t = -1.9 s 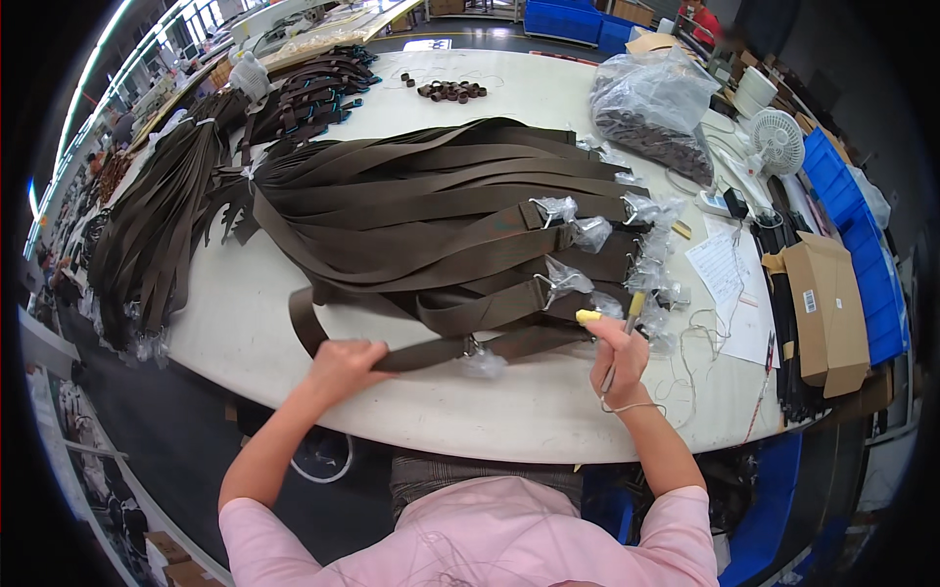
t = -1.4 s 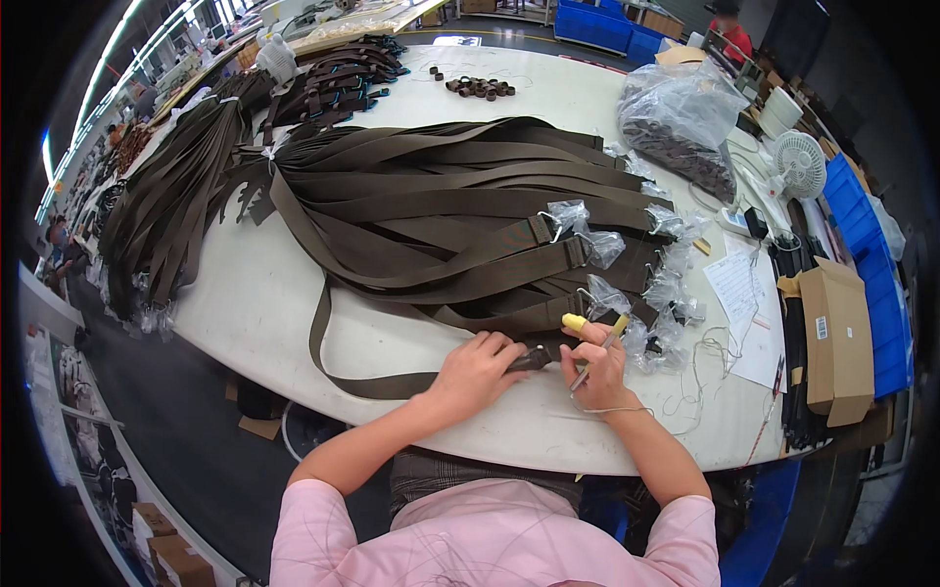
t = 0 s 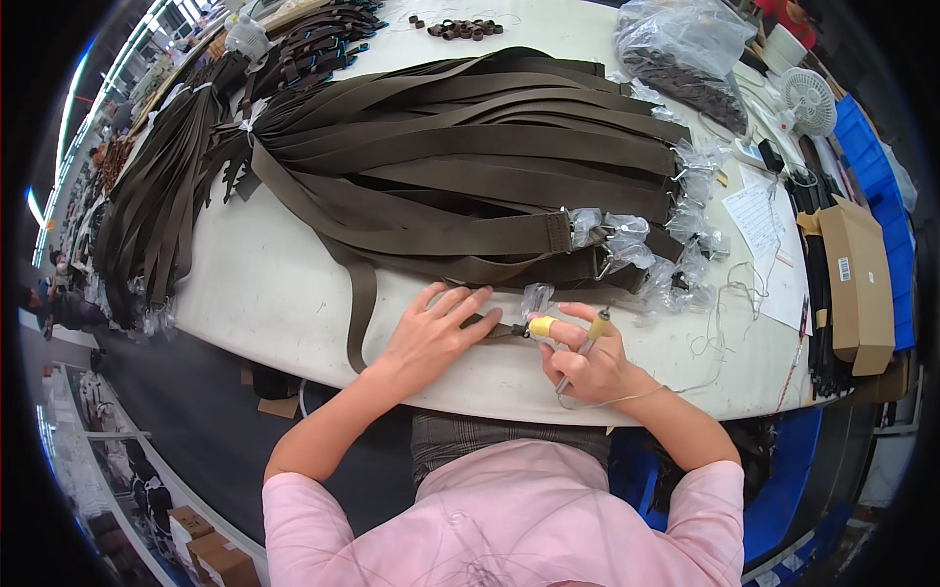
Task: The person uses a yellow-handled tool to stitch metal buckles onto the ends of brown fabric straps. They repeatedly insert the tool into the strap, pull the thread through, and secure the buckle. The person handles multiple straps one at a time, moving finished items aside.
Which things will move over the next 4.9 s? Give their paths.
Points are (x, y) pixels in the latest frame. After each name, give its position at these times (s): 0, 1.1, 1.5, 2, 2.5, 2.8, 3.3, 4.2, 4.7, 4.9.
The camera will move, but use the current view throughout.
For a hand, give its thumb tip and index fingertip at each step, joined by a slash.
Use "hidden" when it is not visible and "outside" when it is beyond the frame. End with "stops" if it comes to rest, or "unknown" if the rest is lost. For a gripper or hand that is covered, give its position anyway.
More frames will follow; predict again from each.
yellow-handled corded pen tool: (585, 349) (585, 354) (593, 347) (648, 342) (626, 339) (608, 331) (602, 340) (590, 355) (599, 380) (597, 381)
brown fabric strap with metal buckle: (357, 338) (353, 317) (370, 310) (370, 314) (367, 319) (369, 314) (365, 317) (366, 315) (373, 322) (373, 320)
left hand: (467, 337)/(498, 309) (502, 363)/(540, 346) (534, 349)/(542, 325) (542, 337)/(542, 332) (547, 337)/(548, 330) (541, 321)/(540, 320) (543, 313)/(539, 313) (532, 337)/(545, 320) (547, 345)/(553, 335) (546, 327)/(549, 321)
right hand: (545, 347)/(554, 354) (557, 368)/(564, 363) (566, 355)/(570, 349) (660, 364)/(625, 330) (642, 301)/(604, 345) (593, 299)/(578, 335) unknown

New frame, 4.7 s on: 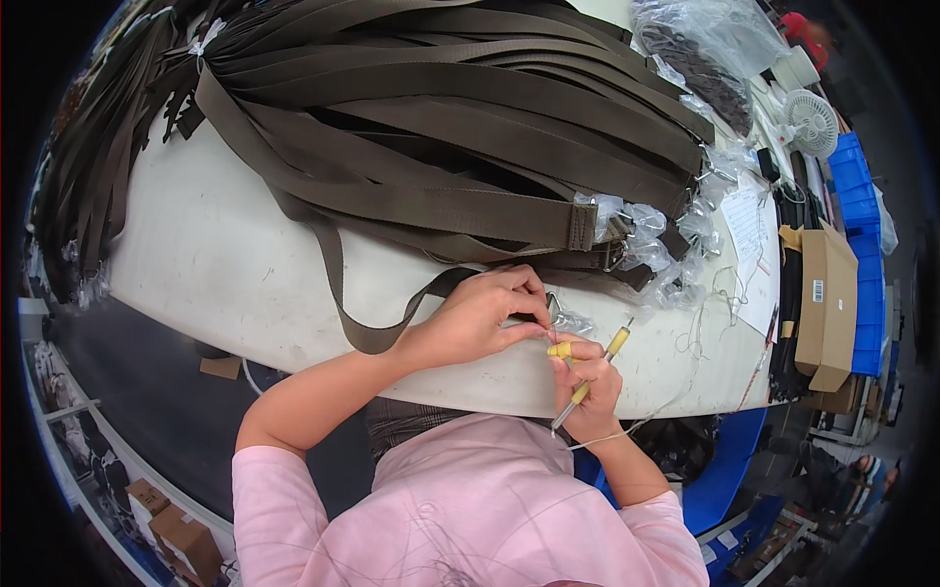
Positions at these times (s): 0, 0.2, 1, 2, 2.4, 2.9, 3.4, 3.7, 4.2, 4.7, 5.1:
yellow-handled corded pen tool: (590, 377) (587, 378) (584, 380) (609, 320) (600, 319) (597, 319) (596, 320) (598, 318) (609, 308) (602, 318) (594, 319)
brown fabric strap with metal buckle: (341, 311) (342, 309) (341, 309) (338, 307) (336, 309) (335, 312) (334, 311) (334, 310) (323, 315) stops
left hand: (534, 332)/(541, 320) (535, 312)/(538, 304) (533, 313)/(535, 305) (541, 306)/(535, 301) (542, 307)/(535, 303) (541, 308)/(535, 304) (542, 307)/(533, 302) (537, 299)/(532, 297) (512, 319)/(513, 299) (525, 307)/(516, 302) (527, 307)/(518, 302)
right hand: (551, 358)/(569, 372) (548, 360)/(566, 375) (553, 360)/(568, 384) (597, 285)/(569, 322) (578, 286)/(561, 319) (574, 287)/(559, 318) (571, 288)/(557, 318) (575, 285)/(558, 319) (611, 270)/(575, 309) (588, 283)/(566, 317) (576, 285)/(558, 316)

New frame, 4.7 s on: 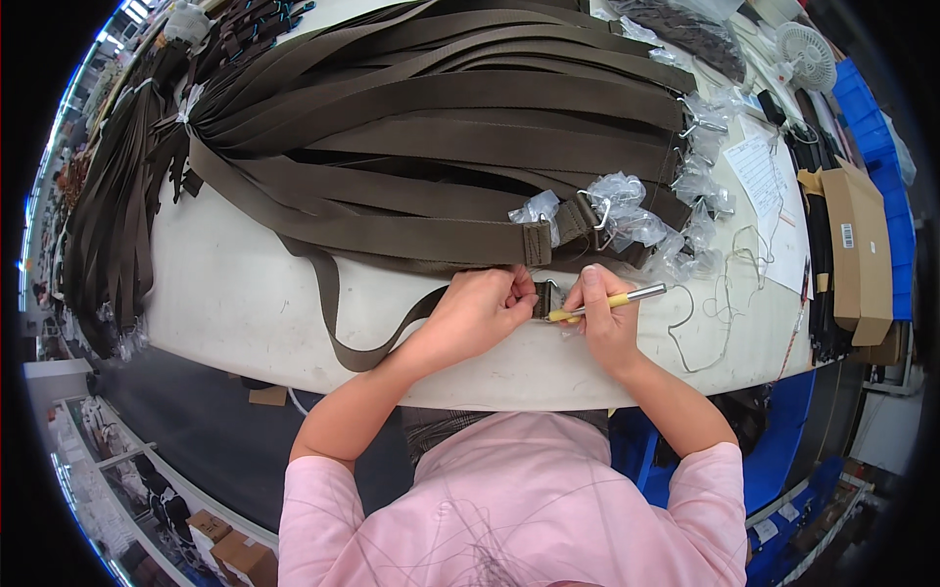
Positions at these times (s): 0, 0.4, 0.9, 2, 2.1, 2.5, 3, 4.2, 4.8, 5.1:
yellow-handled corded pen tool: (607, 302) (598, 304) (599, 301) (598, 302) (599, 301) (628, 319) (601, 353) (589, 372) (639, 369) (616, 334)
left hand: (529, 302)/(521, 298) (530, 301)/(522, 297) (522, 300)/(521, 290) (516, 285)/(519, 276) (516, 285)/(519, 276) (504, 305)/(517, 287) (535, 308)/(525, 298) (534, 341)/(541, 310) (515, 310)/(519, 303) (512, 317)/(521, 307)
right hand: (585, 268)/(570, 306) (572, 272)/(563, 306) (573, 270)/(562, 305) (572, 270)/(563, 305) (571, 270)/(562, 305) (608, 289)/(590, 313) (575, 346)/(564, 331) (556, 368)/(560, 348) (621, 369)/(606, 322) (603, 297)/(568, 343)

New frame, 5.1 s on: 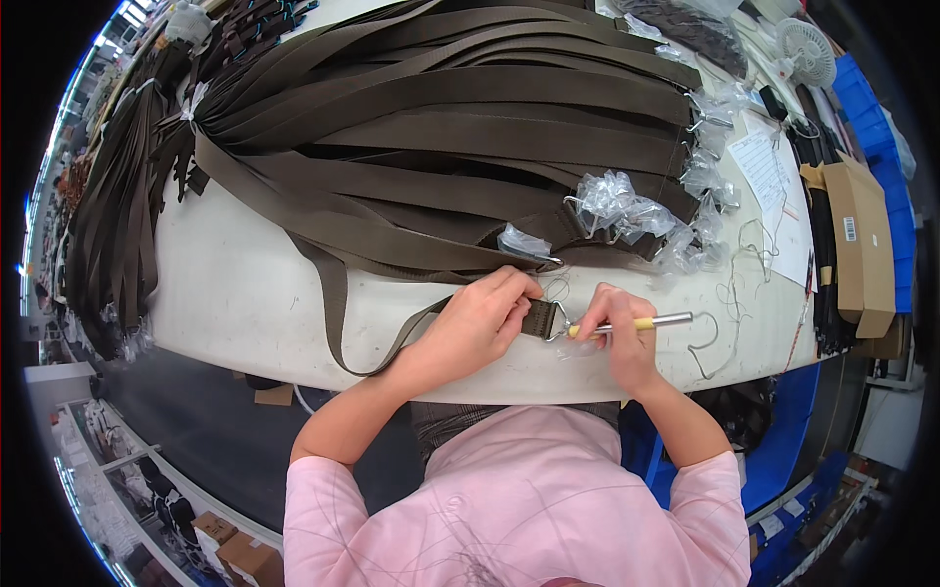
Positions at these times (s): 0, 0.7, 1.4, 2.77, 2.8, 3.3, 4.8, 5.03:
yellow-handled corded pen tool: (629, 324) (603, 320) (611, 313) (600, 313) (604, 311) (601, 359) (603, 325) (643, 344)
left hand: (525, 310)/(534, 300) (506, 331)/(523, 313) (507, 338)/(526, 324) (519, 300)/(526, 287) (520, 299)/(527, 286) (538, 308)/(529, 296) (553, 323)/(539, 311) (538, 318)/(528, 314)
right hand: (615, 288)/(581, 335) (575, 291)/(564, 328) (592, 279)/(574, 322) (575, 282)/(560, 316) (578, 281)/(563, 315) (573, 349)/(558, 336) (566, 324)/(584, 320) (604, 335)/(613, 305)

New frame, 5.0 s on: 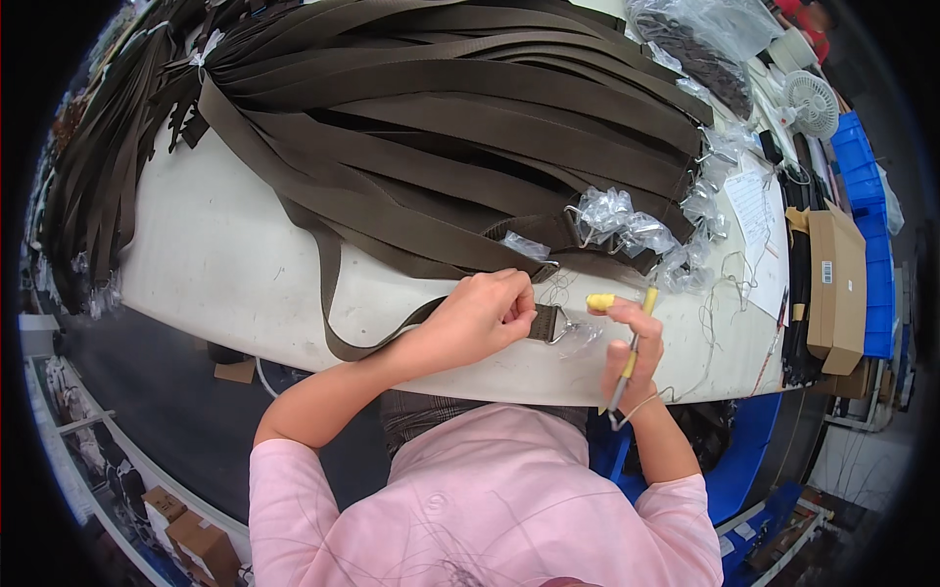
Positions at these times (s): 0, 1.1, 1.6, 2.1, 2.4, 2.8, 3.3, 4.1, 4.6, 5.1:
yellow-handled corded pen tool: (633, 352) (604, 326) (627, 352) (564, 328) (618, 355) (656, 380) (619, 303) (610, 295) (608, 294) (643, 319)
left hand: (529, 318)/(520, 312) (537, 306)/(535, 298) (524, 329)/(539, 293) (510, 344)/(531, 304) (513, 331)/(525, 297) (530, 325)/(524, 308) (522, 318)/(520, 309) (527, 314)/(525, 306) (526, 315)/(525, 307) (513, 325)/(524, 303)
right hand: (597, 340)/(607, 313) (593, 292)/(565, 331) (606, 335)/(598, 329) (530, 327)/(551, 329) (580, 337)/(598, 352) (629, 360)/(641, 349) (612, 266)/(575, 308) (595, 261)/(570, 299) (591, 261)/(569, 300) (640, 282)/(602, 317)

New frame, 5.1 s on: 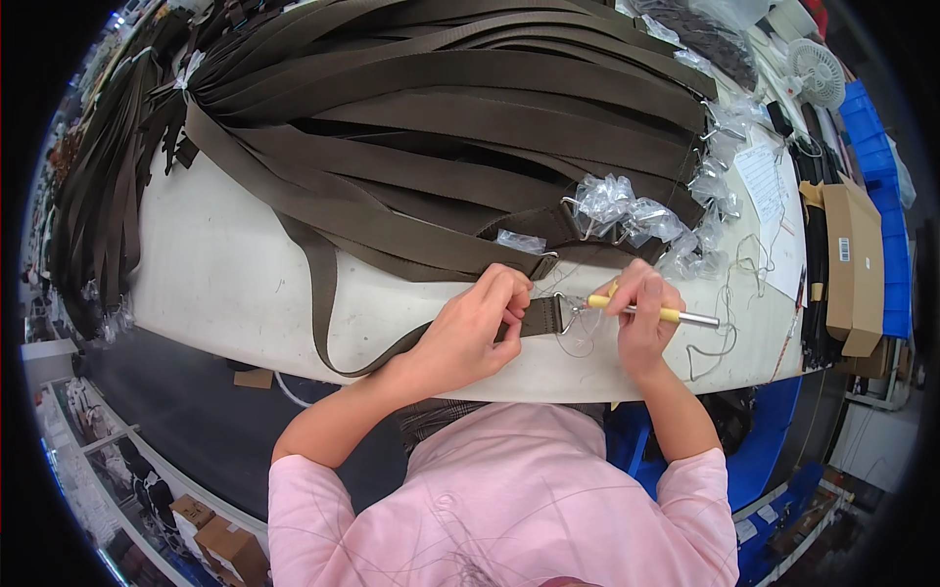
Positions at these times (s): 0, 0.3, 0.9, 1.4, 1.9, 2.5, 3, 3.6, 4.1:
yellow-handled corded pen tool: (652, 311) (609, 292) (607, 288) (603, 289) (604, 288) (630, 298) (611, 291) (603, 292) (598, 292)
left hand: (518, 322)/(528, 299) (517, 305)/(539, 288) (519, 301)/(531, 288) (520, 302)/(532, 286) (521, 302)/(534, 283) (512, 307)/(514, 286) (530, 286)/(519, 283) stops
right hand: (647, 273)/(609, 310) (600, 256)/(570, 301) (590, 253)/(569, 293) (583, 253)/(567, 292) (583, 254)/(567, 292) (637, 262)/(593, 299) (608, 253)/(577, 297) (587, 258)/(565, 294) (579, 257)/(557, 293)

